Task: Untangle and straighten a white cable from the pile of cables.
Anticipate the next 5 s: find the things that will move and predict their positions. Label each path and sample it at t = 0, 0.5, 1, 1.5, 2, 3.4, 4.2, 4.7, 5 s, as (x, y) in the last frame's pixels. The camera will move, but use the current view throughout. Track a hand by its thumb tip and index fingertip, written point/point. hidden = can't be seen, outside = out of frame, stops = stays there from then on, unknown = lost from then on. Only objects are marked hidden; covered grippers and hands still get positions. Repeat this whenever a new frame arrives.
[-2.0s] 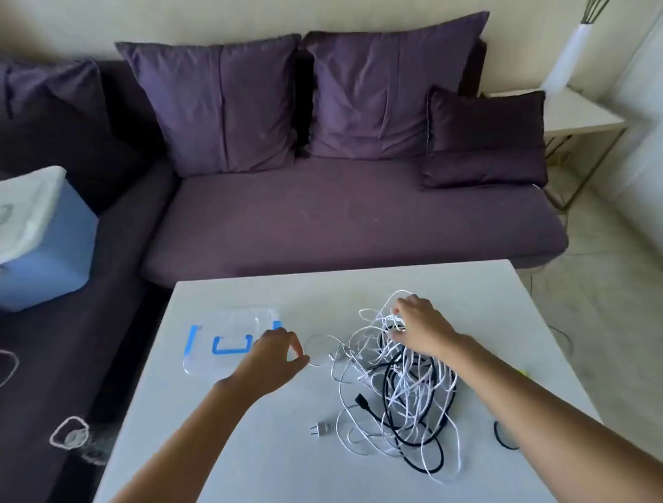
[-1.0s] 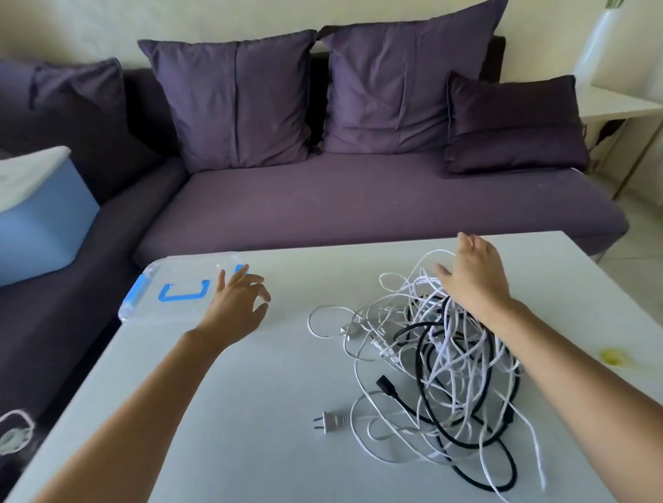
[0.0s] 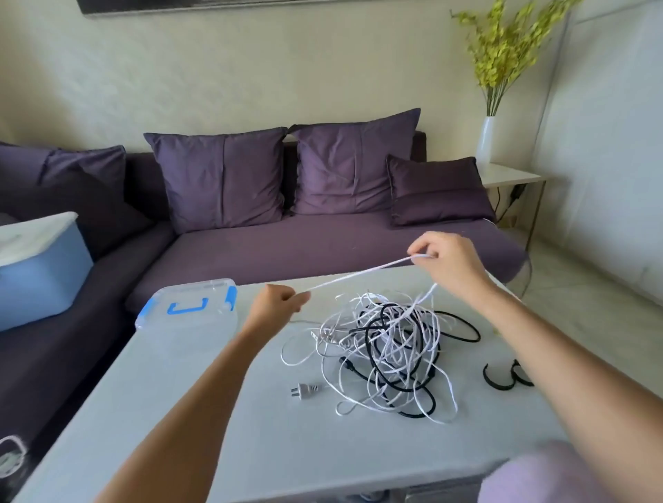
white power cable with plug: (357, 274) (326, 274) (310, 338) (291, 362) (256, 303) (301, 332) (255, 312) (238, 327) (251, 301)
tangled pile of white and black cables: (392, 347) (392, 347) (386, 350) (380, 339) (383, 312) (391, 321) (381, 326) (393, 319) (409, 320)
left hand: (308, 295)/(291, 314) (230, 301)/(209, 313) (281, 360)/(281, 354) (314, 388)/(310, 393) (214, 295)/(204, 315) (304, 325)/(299, 330) (308, 334)/(317, 309) (301, 314)/(289, 327) (232, 307)/(225, 325)
right hand: (415, 259)/(410, 258) (425, 257)/(435, 260) (419, 302)/(420, 304) (343, 397)/(338, 387) (416, 309)/(402, 298) (349, 348)/(354, 352) (340, 326)/(345, 332) (412, 283)/(395, 281) (440, 280)/(436, 274)

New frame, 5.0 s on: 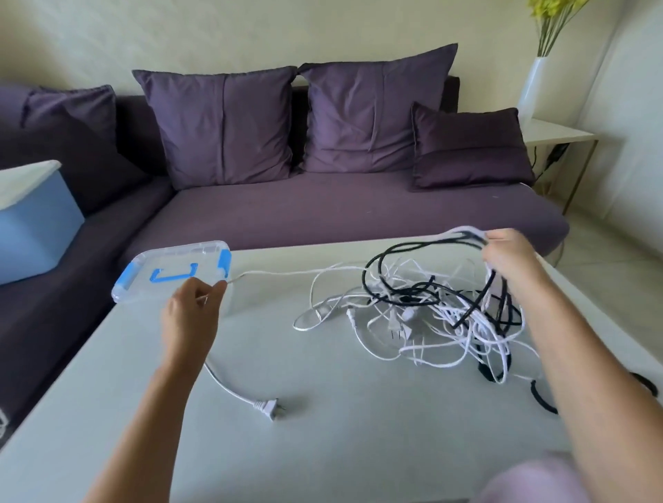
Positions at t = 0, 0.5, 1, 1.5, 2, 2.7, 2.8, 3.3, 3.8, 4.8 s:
white power cable with plug: (243, 275) (263, 267) (264, 280) (325, 306) (260, 247) (323, 311) (337, 316) (324, 302) (310, 296) (301, 394)
tangled pile of white and black cables: (440, 306) (418, 338) (417, 338) (413, 358) (406, 345) (404, 350) (405, 349) (406, 346) (399, 282) (386, 330)
left hand: (218, 282)/(209, 305) (235, 281)/(250, 288) (214, 304)/(220, 286) (311, 295)/(311, 323) (215, 235)/(226, 259) (323, 319)/(322, 323) (330, 317)/(321, 340) (309, 306)/(290, 333) (301, 305)/(304, 328) (346, 338)/(352, 348)
right hand: (485, 258)/(479, 250) (346, 306)/(332, 298) (380, 275)/(385, 289) (336, 326)/(357, 337) (369, 279)/(366, 289) (329, 315)/(343, 321) (334, 319)/(351, 323) (379, 300)/(374, 304) (414, 197)/(406, 217) (339, 323)/(333, 323)

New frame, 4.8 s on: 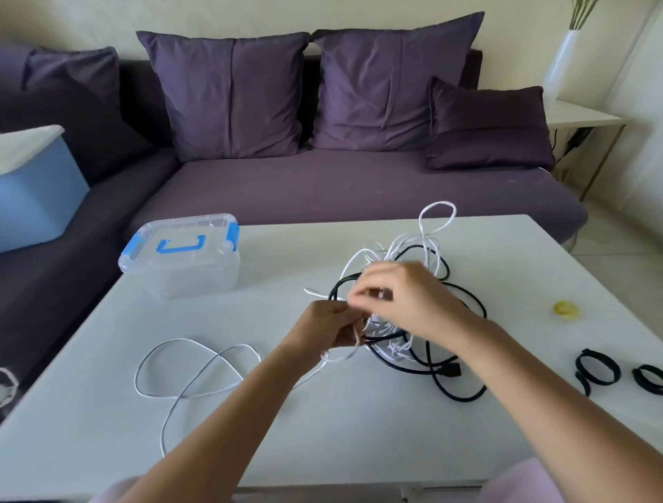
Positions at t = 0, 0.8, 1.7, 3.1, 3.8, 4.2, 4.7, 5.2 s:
white power cable with plug: (311, 371) (225, 359) (228, 367) (220, 362) (235, 381) (238, 383) (221, 374) (230, 375)
tangled pile of white and black cables: (404, 311) (418, 293) (401, 318) (388, 281) (387, 307) (395, 319) (372, 282) (410, 302)
left hand: (358, 318)/(364, 328) (347, 298)/(345, 304) (354, 306)/(362, 319) (328, 264)/(327, 279) (372, 356)/(389, 356) (379, 362)/(388, 384) (352, 282)/(365, 291) (339, 359)/(360, 349)
right hand: (352, 302)/(346, 301) (492, 195)/(486, 201) (371, 301)/(366, 300) (400, 225)/(399, 223) (408, 295)/(363, 256) (389, 342)/(402, 324) (374, 254)/(368, 254) (468, 310)/(476, 299)

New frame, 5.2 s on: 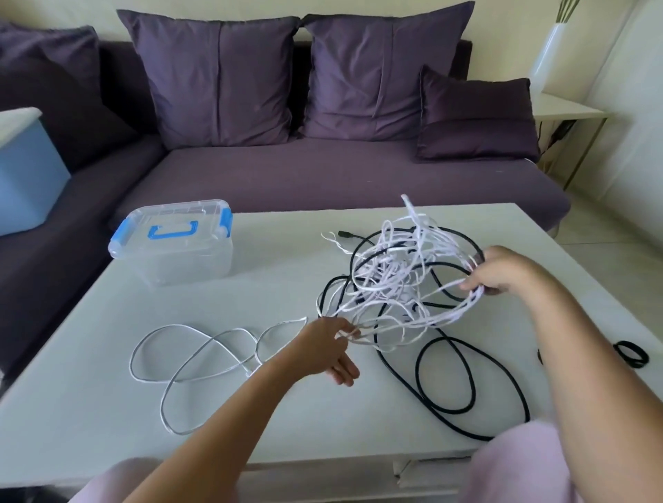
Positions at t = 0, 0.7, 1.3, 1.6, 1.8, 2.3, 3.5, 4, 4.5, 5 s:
white power cable with plug: (228, 358) (237, 356) (269, 321) (283, 322) (297, 321) (311, 337) (314, 286) (356, 256) (342, 309) (293, 265)
tangled pile of white and black cables: (404, 285) (429, 306) (445, 295) (443, 298) (447, 303) (447, 303) (438, 313) (454, 303) (441, 314) (430, 320)
left hand: (336, 341)/(356, 331) (347, 309)/(360, 305) (265, 277)/(286, 274) (299, 278)/(310, 289) (321, 274)/(327, 295) (343, 296)/(355, 304) (289, 232)/(274, 259) (308, 253)/(305, 277) (340, 303)/(366, 290) (291, 239)/(296, 240)
right hand: (460, 292)/(467, 281) (365, 311)/(366, 311) (526, 200)/(522, 211) (507, 223)/(520, 206) (426, 218)/(419, 216) (347, 291)/(350, 290) (461, 186)/(449, 228) (494, 33)/(524, 55) (385, 152)/(377, 178) (371, 271)/(367, 273)

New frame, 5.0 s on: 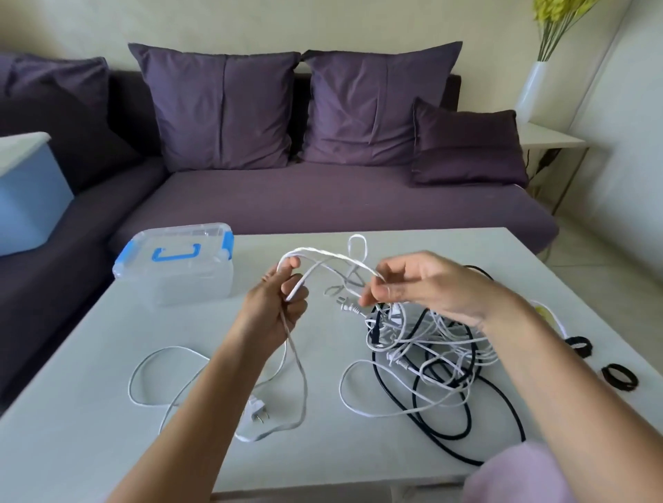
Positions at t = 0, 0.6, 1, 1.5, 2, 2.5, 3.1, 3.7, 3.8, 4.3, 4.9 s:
white power cable with plug: (295, 290) (281, 282) (264, 196) (327, 181) (308, 294) (315, 295) (334, 272) (335, 285) (323, 275) (314, 272) (340, 322)
tangled pile of white and black cables: (425, 347) (425, 347) (415, 339) (444, 340) (444, 340) (444, 340) (444, 340) (444, 340) (445, 347) (465, 344) (498, 340)
left hand: (293, 264)/(298, 265) (287, 227)/(312, 228) (248, 145)/(271, 134) (249, 201)/(263, 198) (314, 259)/(290, 282) (356, 260)/(350, 249) (341, 247)/(339, 274) (350, 266)/(339, 294) (329, 268)/(321, 292) (308, 267)/(303, 292) (349, 316)/(341, 334)
right hand: (369, 297)/(366, 299) (296, 310)/(295, 302) (376, 223)/(380, 239) (490, 192)/(492, 208) (492, 233)/(472, 212) (377, 264)/(365, 272) (398, 261)/(400, 255) (411, 275)/(421, 293) (420, 282)/(433, 299) (438, 238)/(425, 275) (421, 231)/(413, 235)

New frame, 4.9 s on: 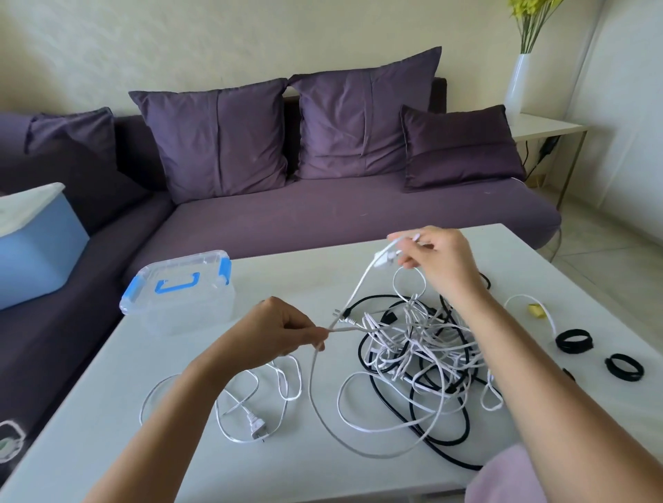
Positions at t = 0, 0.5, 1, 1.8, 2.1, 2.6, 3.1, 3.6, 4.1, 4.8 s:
white power cable with plug: (323, 337) (323, 325) (323, 223) (343, 279) (347, 261) (354, 275) (302, 242) (299, 381) (312, 220) (288, 345)
tangled pile of white and black cables: (420, 347) (420, 347) (420, 347) (420, 347) (420, 347) (420, 347) (420, 347) (426, 350) (441, 333) (423, 364)
left hand: (329, 331)/(323, 349) (323, 315)/(319, 341) (263, 224)/(272, 245) (355, 261)/(361, 270) (370, 249)/(366, 284) (372, 280)/(371, 292) (215, 251)/(215, 253) (263, 247)/(278, 254) (228, 225)/(228, 247) (226, 337)/(228, 328)
right hand: (395, 241)/(389, 246) (344, 320)/(344, 333) (446, 246)/(441, 243) (383, 262)/(389, 270) (360, 270)/(377, 266) (416, 241)/(406, 263) (449, 237)/(455, 241) (376, 245)/(369, 251) (492, 173)/(485, 194) (346, 294)/(377, 314)

